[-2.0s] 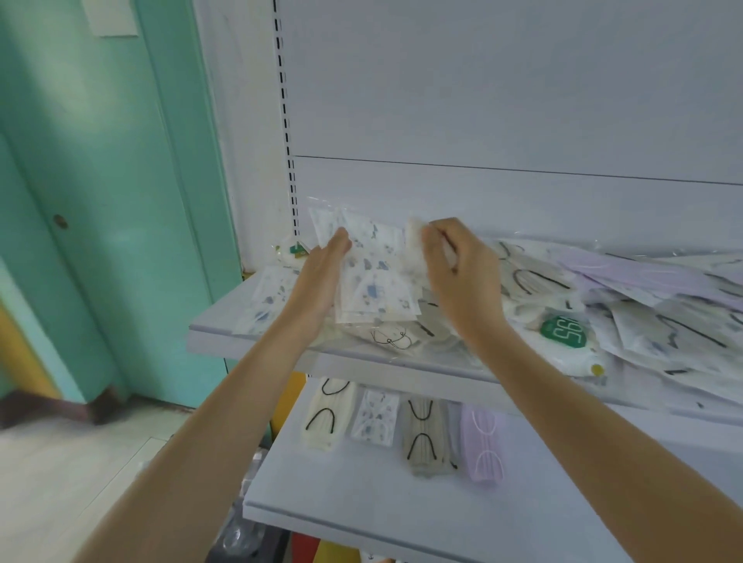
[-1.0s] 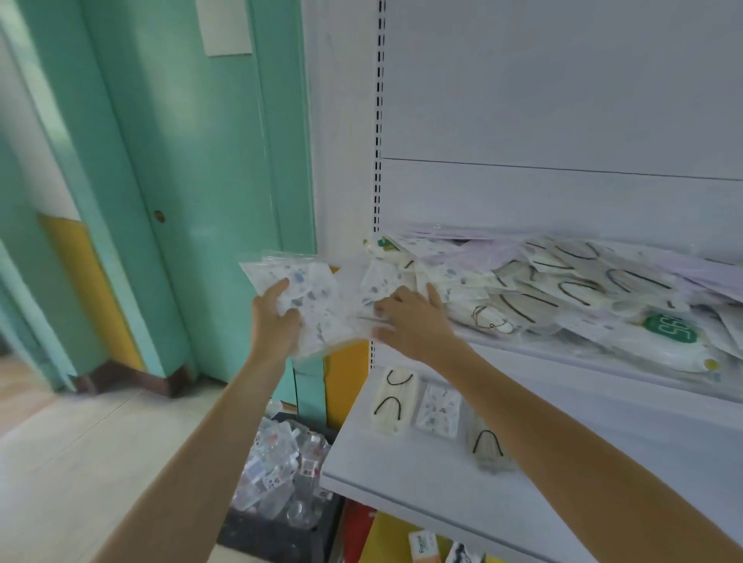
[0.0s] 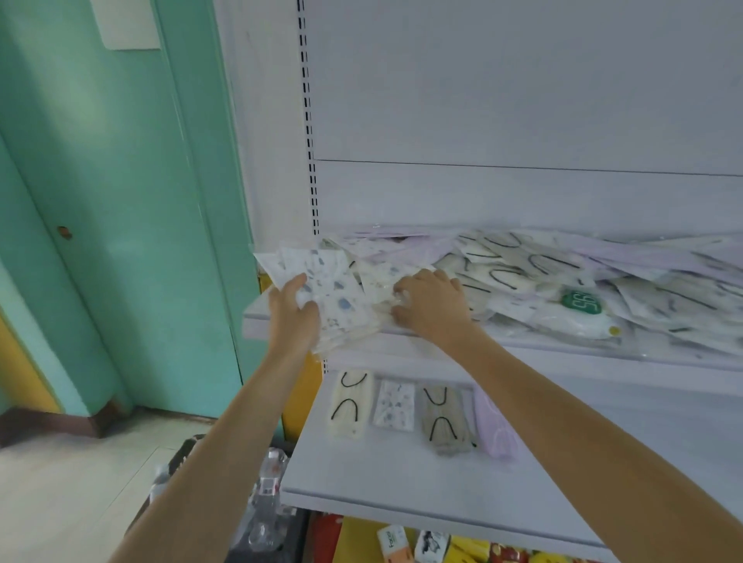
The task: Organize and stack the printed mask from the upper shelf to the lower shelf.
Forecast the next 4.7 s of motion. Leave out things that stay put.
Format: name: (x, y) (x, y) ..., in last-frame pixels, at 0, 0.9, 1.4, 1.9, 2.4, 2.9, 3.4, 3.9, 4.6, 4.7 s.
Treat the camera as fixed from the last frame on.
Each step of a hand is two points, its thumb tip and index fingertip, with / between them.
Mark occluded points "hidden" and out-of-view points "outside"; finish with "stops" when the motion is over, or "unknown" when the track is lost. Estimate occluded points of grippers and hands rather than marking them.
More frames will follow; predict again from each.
stack of printed masks: (325, 296) (317, 301) (317, 296) (320, 291) (335, 444) (399, 422) (397, 396) stops
left hand: (304, 304)/(299, 269) (305, 314)/(294, 282) (302, 286)/(304, 272) (307, 306)/(261, 258) (323, 459)/(308, 410) (383, 456)/(387, 449) (384, 418)/(388, 410) (368, 410)/(364, 396) (344, 289)/(341, 284) (373, 286)/(371, 275)
right hand: (397, 301)/(397, 282) (371, 285)/(361, 269) (398, 245)/(402, 264) (340, 305)/(355, 259) (352, 459)/(362, 411) (413, 454)/(414, 432) (401, 430)/(406, 406) (402, 436)/(395, 405) (403, 310)/(393, 287) (430, 318)/(428, 288)

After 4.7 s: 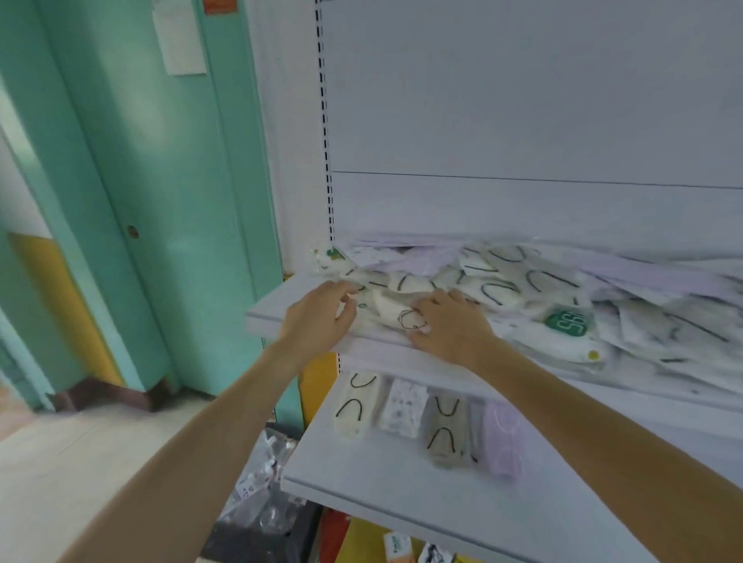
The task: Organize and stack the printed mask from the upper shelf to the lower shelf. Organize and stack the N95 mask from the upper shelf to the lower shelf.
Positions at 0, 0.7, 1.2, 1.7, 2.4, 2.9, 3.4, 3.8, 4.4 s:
bunch of N95 mask packs: (392, 311) (405, 314) (388, 337) (266, 279) (270, 262) (280, 240) (288, 245) (370, 401) (556, 500)
left hand: (353, 294)/(356, 283) (379, 317)/(377, 316) (375, 346)/(359, 358) (263, 298)/(210, 268) (265, 263)/(266, 251) (267, 253)/(260, 232) (269, 249)/(254, 218) (359, 447)/(318, 369) (549, 526)/(512, 463)
right hand: (408, 328)/(413, 298) (409, 315)/(427, 299) (408, 347)/(416, 309) (384, 279)/(384, 270) (346, 245)/(346, 246) (304, 264)/(298, 245) (304, 258)/(330, 223) (402, 423)/(420, 354) (591, 539)/(596, 492)

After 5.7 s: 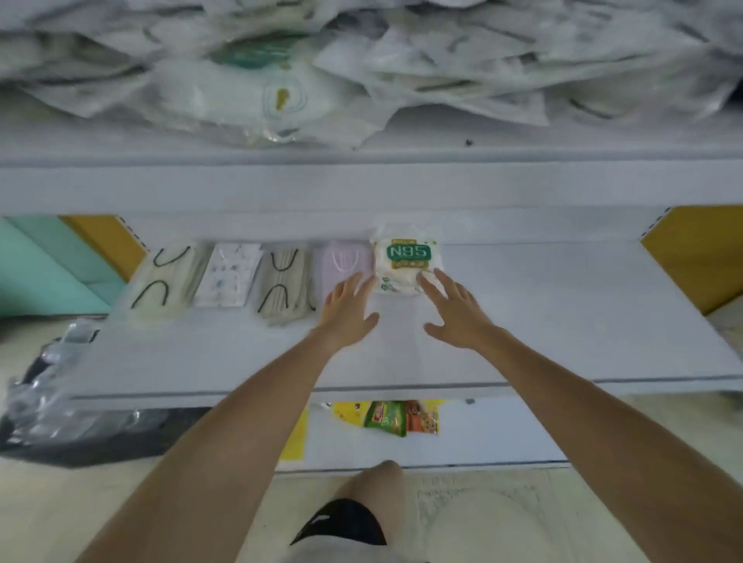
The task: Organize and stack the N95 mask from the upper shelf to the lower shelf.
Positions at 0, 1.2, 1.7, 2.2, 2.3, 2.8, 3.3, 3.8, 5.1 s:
N95 mask pack: (250, 81) (250, 81) (222, 79) (322, 167) (351, 185) (392, 332) (435, 345) (414, 254) (419, 252)
left hand: (376, 312)/(372, 272) (96, 136)/(149, 85) (70, 122)/(141, 94) (131, 129)/(190, 73) (184, 137)/(210, 83) (336, 358)/(291, 272) (400, 359)/(393, 325) (397, 275)/(397, 249) (644, 111)/(633, 41)
right hand: (422, 321)/(422, 270) (272, 157)/(269, 162) (222, 179)/(208, 66) (408, 231)/(388, 230) (467, 236)/(438, 239) (494, 354)/(455, 348) (463, 385)/(463, 332) (439, 282)/(434, 256) outside

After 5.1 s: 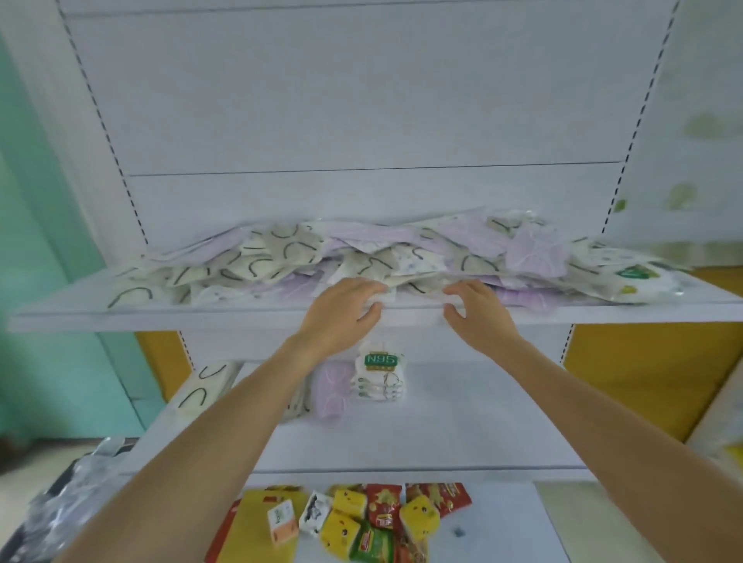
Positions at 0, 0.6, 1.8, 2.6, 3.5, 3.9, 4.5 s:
N95 mask pack: hidden (435, 285) (424, 303) (442, 372) (574, 262) (563, 267) (559, 275)
N95 mask pack: (639, 280) (639, 280) (639, 280) (639, 280) (639, 279) (650, 278) (711, 313)
left hand: (380, 298)/(386, 280) (407, 295)/(401, 274) (397, 329)/(409, 314) (424, 377)/(413, 344) (551, 261)/(546, 233) (545, 265)/(534, 240) (542, 269)/(531, 243)
right hand: (449, 302)/(446, 285) (449, 304)/(449, 300) (476, 293)/(472, 287) (476, 372)/(477, 339) (631, 274)/(656, 263) (678, 278)/(691, 250) outside

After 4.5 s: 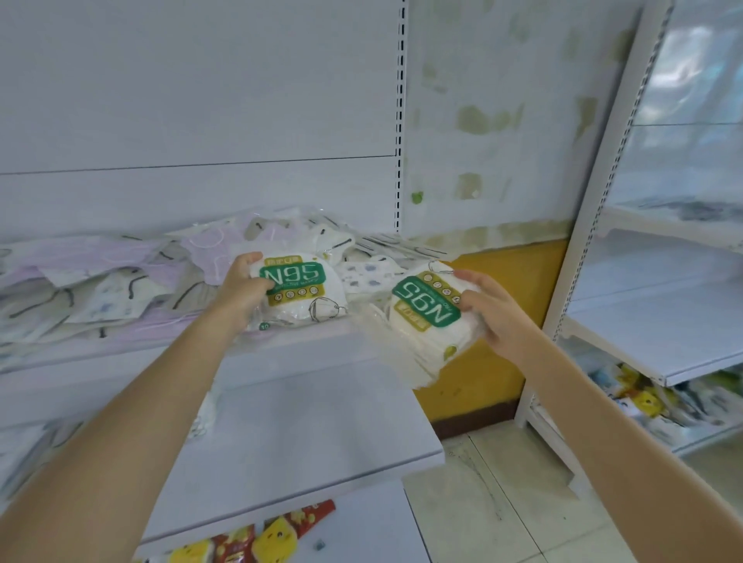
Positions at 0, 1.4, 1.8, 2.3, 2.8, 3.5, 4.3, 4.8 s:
N95 mask pack: (295, 287) (221, 244) (230, 251) (76, 399) outside (142, 398) (80, 414) (80, 414)
N95 mask pack: (427, 311) (244, 219) (249, 228) (107, 366) (32, 541) (147, 384) (83, 399) (83, 399)
left hand: (269, 283)/(262, 253) (220, 235)/(193, 218) (227, 239)/(183, 209) (57, 375)/outside (33, 558)/(28, 506) (149, 401)/(138, 381) (48, 474)/(60, 434) outside
right hand: (450, 305)/(447, 273) (389, 264)/(390, 273) (315, 236)/(324, 205) (144, 401)/(148, 329) (60, 560)/(103, 498) (167, 407)/(185, 375) (134, 453)/(138, 410) outside

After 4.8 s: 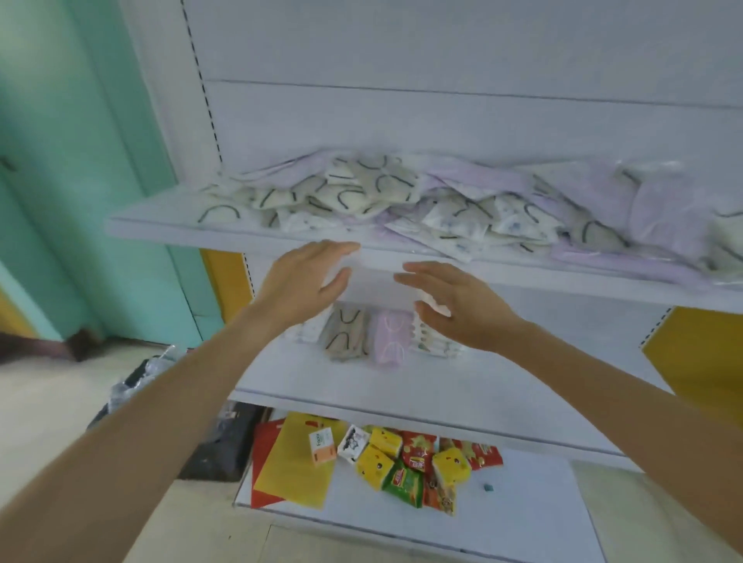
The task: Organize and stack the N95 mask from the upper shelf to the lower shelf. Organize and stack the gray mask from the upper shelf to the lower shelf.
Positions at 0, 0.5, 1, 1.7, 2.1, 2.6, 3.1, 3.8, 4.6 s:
stack of gray masks: (389, 180) (389, 180) (386, 176) (299, 152) (305, 145) (231, 137) (226, 162) (227, 166) (235, 168)
left hand: (349, 265)/(355, 241) (412, 224)/(408, 225) (386, 187)/(363, 165) (284, 158)/(287, 138) (302, 140)/(304, 140) (218, 159)/(218, 131) (208, 182)/(211, 153) (215, 181)/(221, 156) (210, 186)/(227, 163)
right hand: (416, 301)/(397, 279) (439, 247)/(431, 236) (417, 181)/(415, 165) (394, 169)/(393, 150) (316, 156)/(330, 143) (350, 182)/(353, 175) (315, 182)/(318, 164) (236, 197)/(234, 175) (255, 239)/(284, 213)

